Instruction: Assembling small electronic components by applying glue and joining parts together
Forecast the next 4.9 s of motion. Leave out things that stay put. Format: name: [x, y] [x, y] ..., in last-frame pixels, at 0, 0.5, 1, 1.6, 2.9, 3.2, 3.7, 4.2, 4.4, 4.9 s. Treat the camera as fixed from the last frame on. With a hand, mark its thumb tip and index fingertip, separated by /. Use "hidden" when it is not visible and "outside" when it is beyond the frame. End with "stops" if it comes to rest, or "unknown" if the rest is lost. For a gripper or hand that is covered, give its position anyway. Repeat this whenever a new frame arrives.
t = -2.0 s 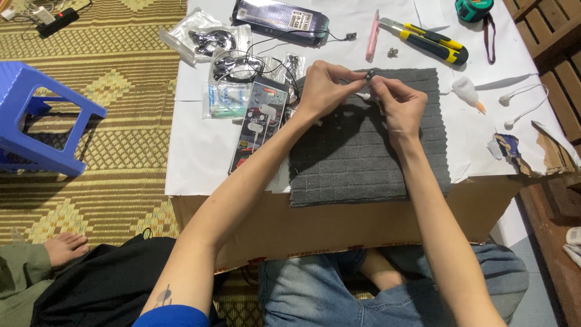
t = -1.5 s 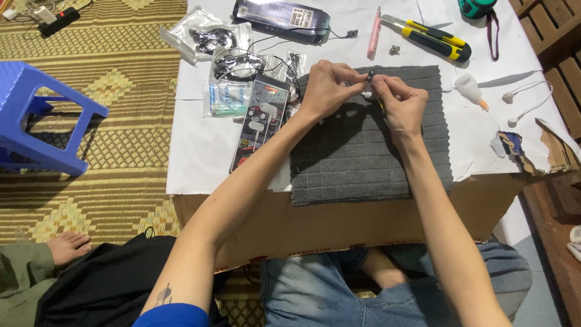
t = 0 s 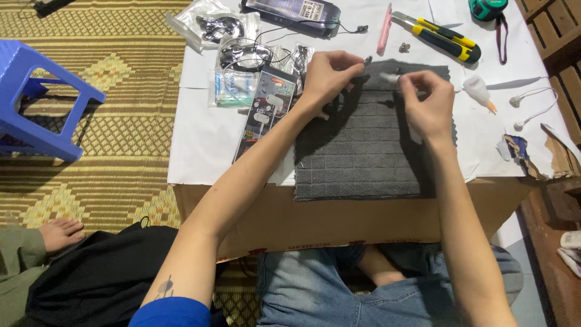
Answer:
small wired earbud housing: [368, 61] [365, 68] [364, 79] [357, 79] [362, 71] [363, 73] [364, 68] [367, 74] stops
small glue tube with white nozzle: [401, 82] [405, 62] [395, 74] [382, 76] [389, 78] [387, 80] [385, 75] [391, 86] stops
left hand: [361, 70]/[362, 65] [358, 75]/[358, 74] [357, 82]/[359, 81] [355, 75]/[355, 73] [361, 70]/[360, 70] [361, 70]/[360, 70] [361, 66]/[361, 64] [364, 73]/[365, 71] stops
right hand: [400, 82]/[400, 81] [403, 58]/[396, 56] [396, 74]/[391, 65] [378, 73]/[378, 71] [387, 80]/[385, 74] [383, 83]/[383, 76] [374, 75]/[378, 67] [385, 87]/[383, 77] [385, 83]/[385, 81] [383, 85]/[384, 84]

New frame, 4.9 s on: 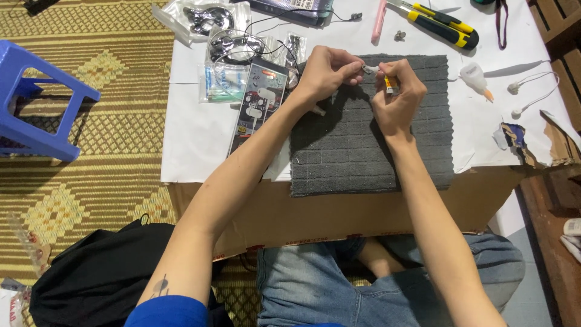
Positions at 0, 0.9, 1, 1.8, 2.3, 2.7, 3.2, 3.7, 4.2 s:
small glue tube with white nozzle: [388, 82] [385, 84] [385, 84] [384, 84] [384, 85] [382, 88] [379, 88] [379, 84] [373, 78]
left hand: [361, 68]/[364, 65] [359, 67]/[362, 65] [359, 66]/[362, 64] [360, 68]/[363, 67] [359, 65]/[361, 65] [356, 64]/[358, 63] [354, 63]/[356, 62] [353, 63]/[354, 61] [350, 61]/[354, 58]
right hand: [380, 76]/[381, 75] [380, 84]/[377, 80] [378, 82]/[377, 81] [376, 86]/[372, 73] [378, 84]/[375, 79] [375, 80]/[372, 80] [370, 80]/[369, 80] [375, 79]/[372, 74] [363, 72]/[367, 66]

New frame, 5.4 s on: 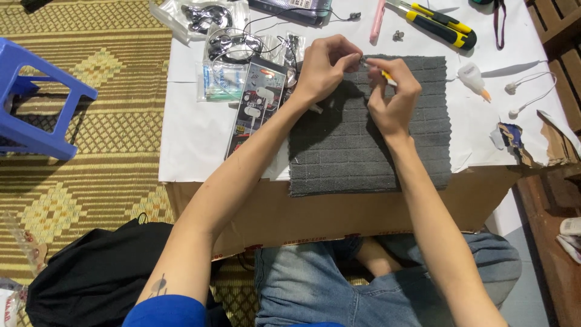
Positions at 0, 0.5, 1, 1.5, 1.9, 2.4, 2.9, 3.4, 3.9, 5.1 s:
small glue tube with white nozzle: [386, 75] [391, 81] [392, 81] [398, 78] [400, 64] [399, 65] [391, 76] [396, 80] [397, 82] [392, 83]
left hand: [359, 58]/[362, 56] [363, 65]/[365, 63] [362, 66]/[364, 65] [361, 65]/[362, 64] [365, 64]/[366, 63] [364, 66]/[365, 64] [359, 65]/[360, 64] [358, 66]/[359, 67] [359, 68]/[360, 68] [358, 65]/[359, 63]
right hand: [374, 77]/[367, 58] [386, 79]/[380, 59] [385, 76]/[379, 60] [392, 79]/[381, 59] [397, 58]/[383, 65] [398, 58]/[383, 69] [379, 74]/[380, 49] [385, 81]/[384, 65] [387, 78]/[384, 70] [380, 77]/[378, 73]

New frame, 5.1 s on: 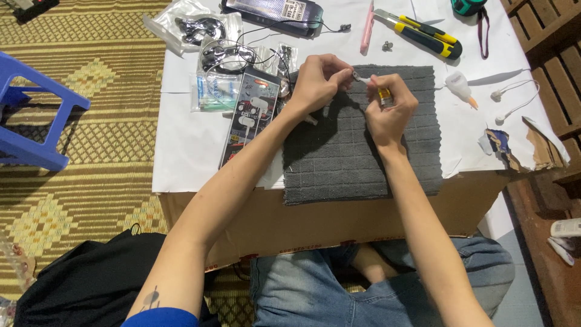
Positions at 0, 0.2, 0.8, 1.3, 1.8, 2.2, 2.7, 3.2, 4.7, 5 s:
small wired earbud housing: [353, 74] [358, 80] [357, 85] [354, 88] [354, 94] [356, 83] [353, 94] stops
small glue tube with white nozzle: [383, 92] [404, 76] [394, 75] [395, 83] [395, 82] [391, 82] [427, 74] [435, 70] [397, 103] [397, 105]
yellow and black utility knife: [423, 35] [423, 35] [423, 35] [423, 35] [423, 35] [423, 35] [423, 35] [414, 48] [351, 107] [353, 105]
left hand: [350, 75]/[352, 73] [352, 82]/[353, 80] [348, 95]/[351, 94] [347, 100]/[349, 102] [347, 105]/[348, 106] [345, 87]/[346, 85] [366, 60]/[357, 57] [432, 32]/[408, 40] [358, 116]/[344, 112] [359, 114]/[343, 108]
right hand: [372, 87]/[369, 83] [392, 64]/[391, 69] [387, 68]/[383, 89] [388, 79]/[384, 94] [387, 72]/[381, 92] [381, 72]/[382, 65] [427, 64]/[423, 63] [421, 75]/[413, 78] [396, 88]/[390, 98] [393, 90]/[388, 98]

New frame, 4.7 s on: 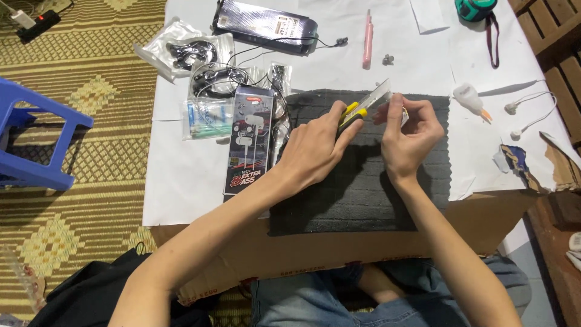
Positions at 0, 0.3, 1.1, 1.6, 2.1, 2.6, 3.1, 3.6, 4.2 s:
small glue tube with white nozzle: [399, 108] [398, 111] [408, 113] [412, 131] [405, 117] [399, 130] [407, 116] [419, 99] [463, 105]
yellow and black utility knife: [350, 114] [353, 112] [353, 115] [320, 73] [344, 108] [348, 116] [341, 111] [341, 104] [349, 84]
left hand: [358, 124]/[344, 119] [359, 122]/[343, 115] [365, 121]/[350, 125] [330, 76]/[324, 85] [347, 109]/[345, 116] [354, 126]/[347, 107] [342, 121]/[344, 94] [336, 111]/[342, 91] [357, 93]/[343, 65]
right hand: [397, 93]/[392, 103] [394, 95]/[389, 104] [402, 101]/[399, 109] [397, 127]/[405, 126] [397, 109]/[397, 108] [389, 116]/[386, 119] [398, 108]/[403, 110] [403, 91]/[409, 96] [453, 96]/[459, 99]

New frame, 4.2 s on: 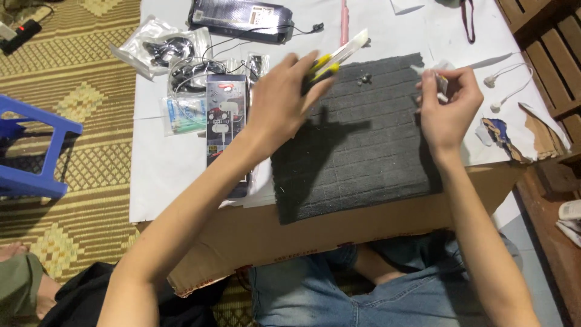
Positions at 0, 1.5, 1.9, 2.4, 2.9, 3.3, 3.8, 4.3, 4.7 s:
small wired earbud housing: [360, 81] [328, 86] [328, 92] [332, 97] [336, 106] stops
small glue tube with white nozzle: [436, 82] [359, 92] [352, 95] [354, 97] [361, 94] [360, 95] [362, 96] [354, 97] [353, 100]
yellow and black utility knife: [322, 68] [420, 47] stops
left hand: [331, 77]/[315, 50] [321, 88]/[322, 94] [320, 94]/[320, 99] [322, 100]/[324, 104] [326, 107]/[325, 113] stops
right hand: [426, 74]/[432, 76] [353, 86]/[354, 76] [342, 89]/[339, 83] [338, 90]/[336, 88] [358, 104]/[351, 94] [356, 108]/[349, 98] [358, 106]/[351, 98] [339, 99]/[340, 95] [340, 101]/[339, 97]

